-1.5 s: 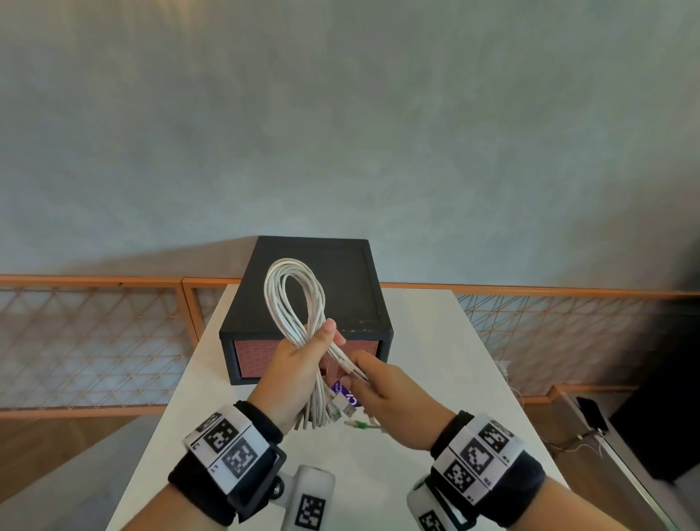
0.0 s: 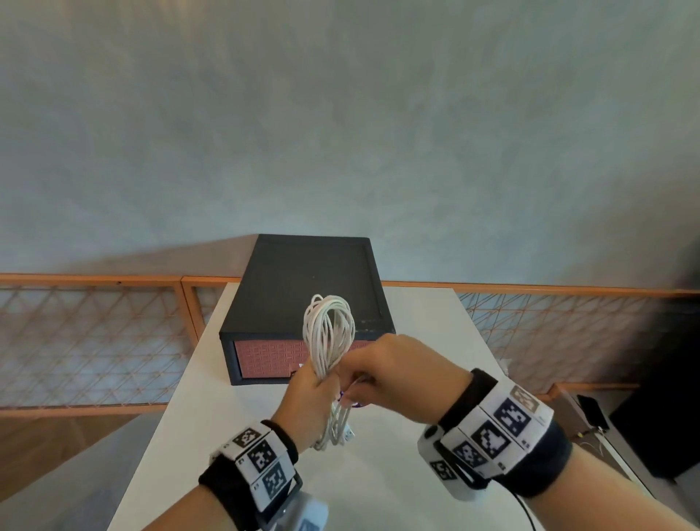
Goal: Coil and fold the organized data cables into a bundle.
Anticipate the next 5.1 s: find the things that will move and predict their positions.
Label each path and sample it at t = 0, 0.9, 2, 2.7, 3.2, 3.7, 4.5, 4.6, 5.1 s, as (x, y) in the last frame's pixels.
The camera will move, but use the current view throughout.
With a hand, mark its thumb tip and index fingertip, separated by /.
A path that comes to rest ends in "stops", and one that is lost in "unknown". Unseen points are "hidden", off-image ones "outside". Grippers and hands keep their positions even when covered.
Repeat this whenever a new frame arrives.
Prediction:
bundle of white data cables: (329, 363) (342, 382) (347, 399) (346, 396) (352, 407) (349, 405) (357, 427) (356, 425) (358, 369)
left hand: (349, 366)/(354, 370) (363, 397)/(367, 390) (371, 390)/(359, 420) (374, 391)/(360, 413) (376, 405)/(373, 418) (371, 401)/(360, 418) (397, 428)/(391, 434) (396, 425)/(392, 431) (356, 364)/(342, 349)
right hand: (342, 392)/(343, 389) (354, 380)/(360, 369) (375, 362)/(369, 350) (375, 330)/(370, 327) (371, 336)/(368, 341) (365, 368)/(366, 359) (382, 390)/(374, 383) (386, 397)/(377, 387) (395, 371)/(393, 365)

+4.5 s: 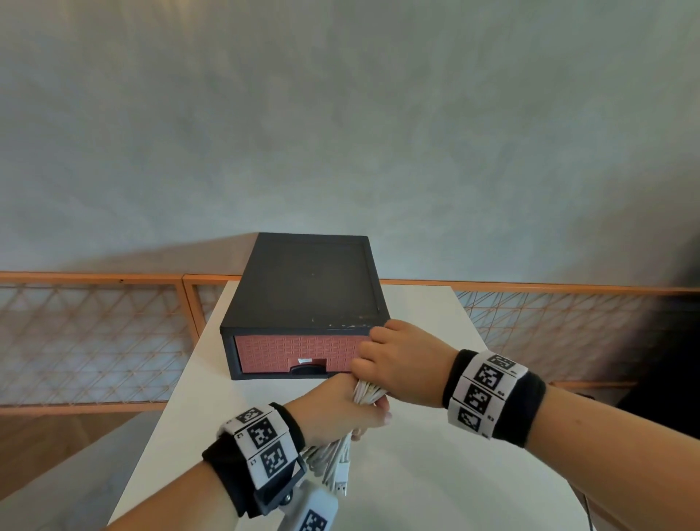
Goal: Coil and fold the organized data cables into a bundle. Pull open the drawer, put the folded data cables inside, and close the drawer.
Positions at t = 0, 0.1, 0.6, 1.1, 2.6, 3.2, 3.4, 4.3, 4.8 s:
bundle of white data cables: (352, 414) (352, 413) (354, 359) (344, 354) (312, 379) (247, 385) (223, 391) (208, 405) (231, 382)
red plastic drawer: (304, 354) (304, 354) (304, 354) (304, 354) (304, 354) (304, 354) (308, 346) (307, 386) (290, 374)
left hand: (391, 415)/(385, 420) (390, 412)/(386, 417) (351, 353)/(339, 340) (362, 353)/(329, 329) (308, 323)/(304, 340) (245, 334)/(239, 342) (224, 340)/(218, 346) (219, 349)/(207, 366) (235, 329)/(229, 349)
right hand: (377, 380)/(370, 372) (382, 387)/(372, 376) (390, 362)/(388, 356) (373, 380)/(378, 379) (322, 427)/(329, 377) (322, 338)/(325, 356) (323, 330)/(318, 354) (315, 391)/(315, 408) (229, 417)/(253, 368)

